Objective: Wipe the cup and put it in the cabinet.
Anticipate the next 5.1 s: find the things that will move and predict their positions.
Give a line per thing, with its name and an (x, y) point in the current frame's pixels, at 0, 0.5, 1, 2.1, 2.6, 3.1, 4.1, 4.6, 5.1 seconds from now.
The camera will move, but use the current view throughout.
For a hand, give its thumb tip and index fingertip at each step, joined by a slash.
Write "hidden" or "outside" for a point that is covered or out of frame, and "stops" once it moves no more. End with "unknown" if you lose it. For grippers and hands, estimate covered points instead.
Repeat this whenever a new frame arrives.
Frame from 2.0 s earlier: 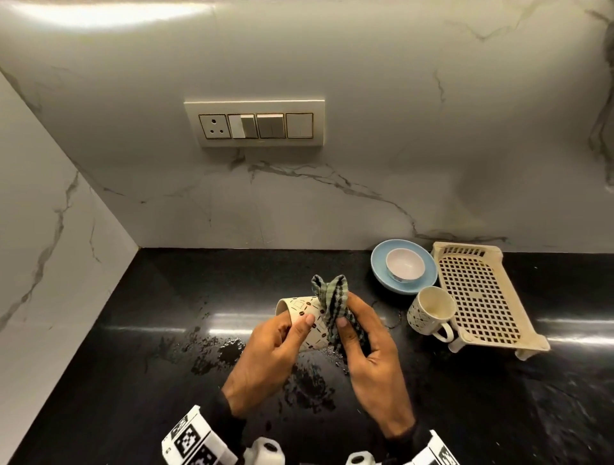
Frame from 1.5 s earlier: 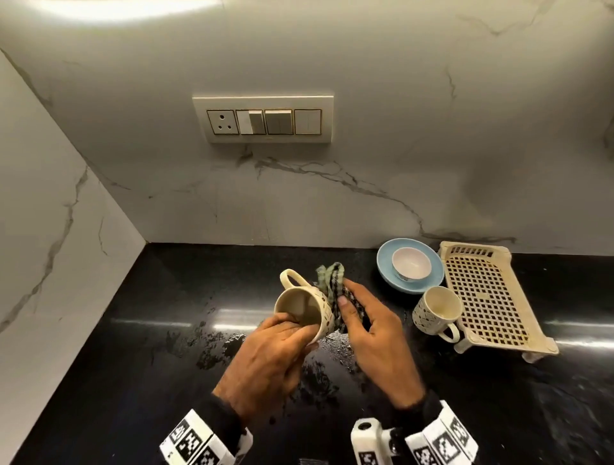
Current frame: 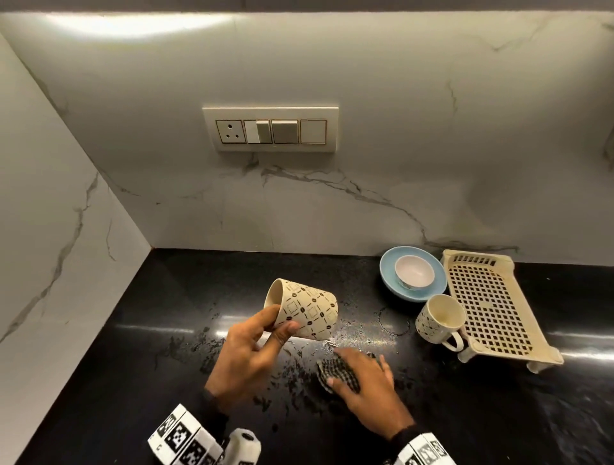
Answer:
cream patterned mug: (303, 310) (280, 238) outside outside outside hidden hidden hidden hidden
cream patterned mug: (440, 320) (440, 320) (440, 320) (440, 320) (440, 320) (440, 320) (441, 319) (390, 322) (331, 311)
green checkered cloth: (338, 373) hidden hidden hidden hidden (325, 371) (472, 388) (439, 318) (324, 320)
left hand: (295, 327)/(300, 313) (216, 250)/(232, 209) outside outside unknown
right hand: (328, 380)/(332, 350) (260, 335)/(290, 209) unknown

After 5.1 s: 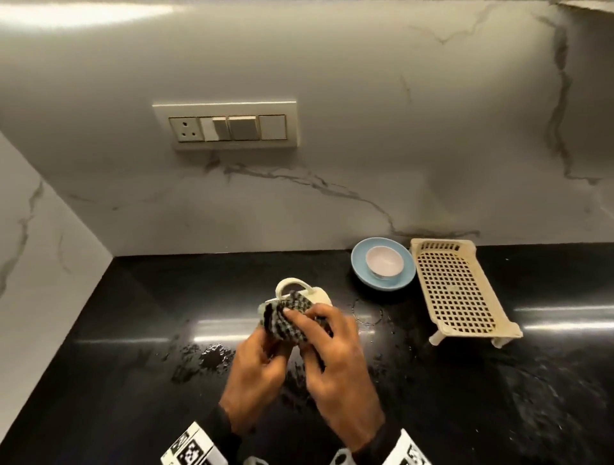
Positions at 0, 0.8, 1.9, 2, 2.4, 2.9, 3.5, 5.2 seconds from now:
cream patterned mug: (299, 307) (280, 314) (272, 318) (275, 317) (285, 317) (275, 330) (275, 301) hidden
green checkered cloth: (291, 317) (319, 310) (280, 304) (296, 298) (316, 290) (280, 296) (281, 338) hidden
left hand: (291, 341)/(296, 322) (304, 331)/(309, 329) (291, 349)/(305, 334) (295, 339)/(304, 328) (303, 343)/(300, 316) (265, 302)/(292, 301) (249, 293)/(273, 293) outside
right hand: (302, 349)/(286, 314) (319, 316)/(315, 294) (286, 328)/(278, 298) (299, 314)/(292, 291) (320, 302)/(318, 278) (285, 321)/(278, 289) (295, 351)/(272, 337) unknown

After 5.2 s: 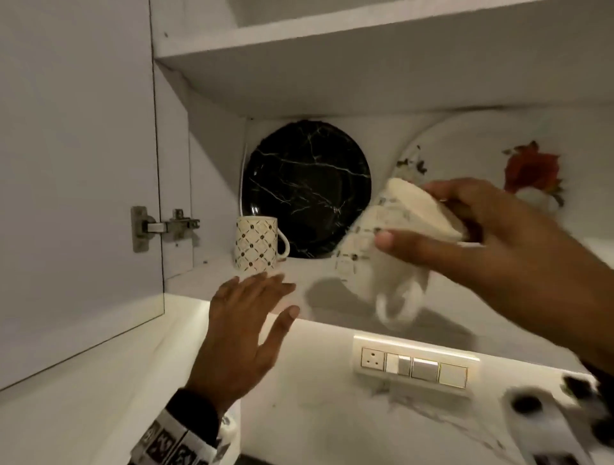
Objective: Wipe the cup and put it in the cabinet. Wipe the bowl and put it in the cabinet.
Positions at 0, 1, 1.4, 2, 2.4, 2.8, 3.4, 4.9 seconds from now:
cream patterned mug: (395, 247) (328, 248) stops
left hand: (293, 310)/(296, 286) (292, 307)/(293, 291) (288, 306)/(291, 287) (381, 464)/(383, 439) outside outside outside outside
right hand: (381, 236)/(400, 205) (300, 239)/(323, 236) unknown

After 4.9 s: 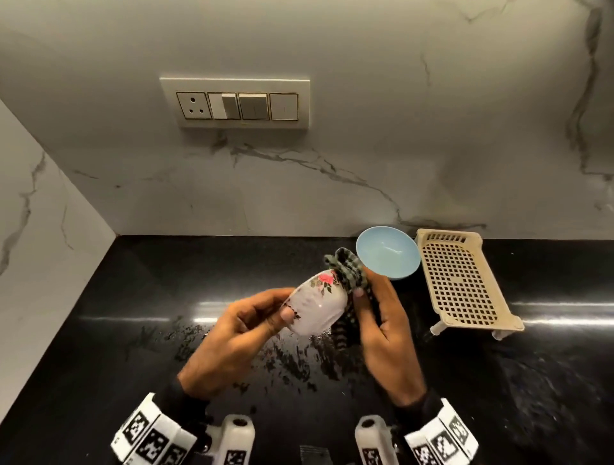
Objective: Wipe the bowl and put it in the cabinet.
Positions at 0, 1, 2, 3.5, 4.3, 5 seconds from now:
green checkered cloth: (348, 283) (331, 312) (333, 311) hidden hidden hidden
small white floral bowl: (316, 303) (314, 265) (302, 299) hidden outside outside
left hand: (286, 315)/(302, 295) (313, 275)/(311, 264) (278, 296)/(292, 286) outside outside outside
right hand: (356, 293)/(347, 272) (330, 318)/(333, 306) (342, 322)/(335, 298) unknown

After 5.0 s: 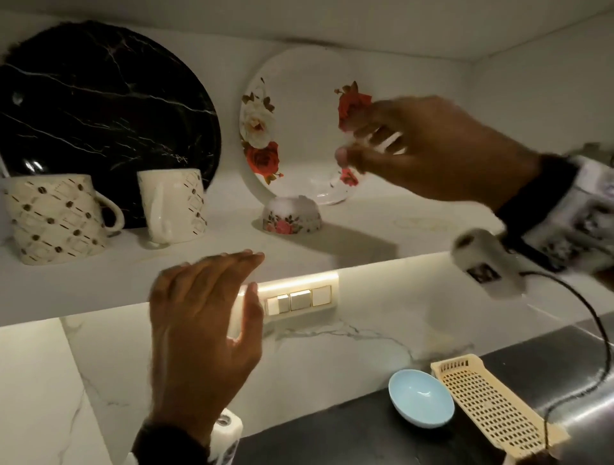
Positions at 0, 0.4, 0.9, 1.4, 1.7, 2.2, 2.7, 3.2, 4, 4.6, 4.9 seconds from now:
green checkered cloth: hidden outside outside outside outside (483, 408) (467, 405) (462, 412) (481, 392) (481, 403) (481, 416)
light blue bowl: (421, 398) (421, 398) (421, 398) (421, 398) (425, 397) (453, 436) (446, 453) (446, 448) (469, 452) outside outside
left hand: (259, 294)/(252, 262) (284, 320)/(288, 295) outside/(425, 457) (422, 441)/(424, 409) (426, 423)/(424, 418) (453, 451)/(449, 451) outside outside/(440, 457) outside outside outside
right hand: (340, 152)/(345, 128) outside outside outside outside (484, 426)/(475, 408) (464, 418)/(452, 398) (467, 434)/(450, 411) (469, 394)/(459, 378) (480, 389)/(457, 400) (476, 410)/(468, 427)

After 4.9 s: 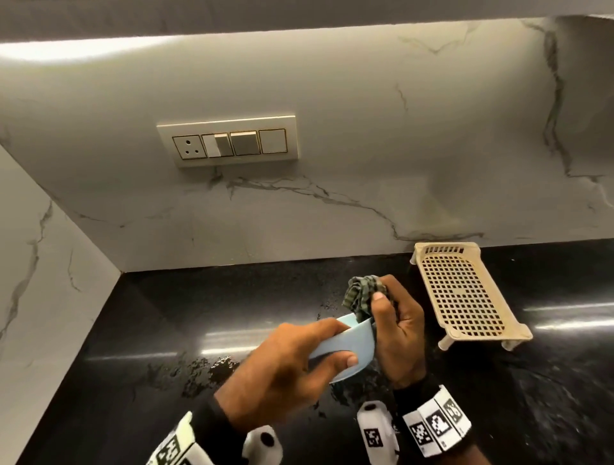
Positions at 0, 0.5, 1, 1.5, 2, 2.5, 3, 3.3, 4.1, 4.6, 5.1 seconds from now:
green checkered cloth: (365, 295) (395, 285) (392, 291) (410, 291) (378, 332) (360, 287) (325, 335) (275, 369) (295, 365) (343, 328) (389, 292)
light blue bowl: (345, 347) (359, 345) (352, 344) (361, 345) (310, 340) (293, 336) (318, 356) (298, 336) (312, 347) (336, 324) (294, 325)
left hand: (356, 362)/(353, 339) (348, 364)/(351, 354) (321, 355)/(334, 347) (304, 327)/(317, 340) (240, 265)/(267, 291) (256, 302)/(274, 293) (297, 316)/(306, 292) (263, 290)/(281, 277) (273, 304)/(289, 295) (263, 294)/(287, 299) (254, 305)/(278, 297)
right hand: (378, 289)/(363, 302) (415, 281)/(393, 277) (414, 281)/(388, 294) (425, 290)/(418, 281) (400, 324)/(371, 326) (367, 286)/(357, 276) (326, 327)/(326, 305) (292, 378)/(272, 363) (278, 361)/(271, 343) (363, 322)/(348, 303) (390, 299)/(396, 279)

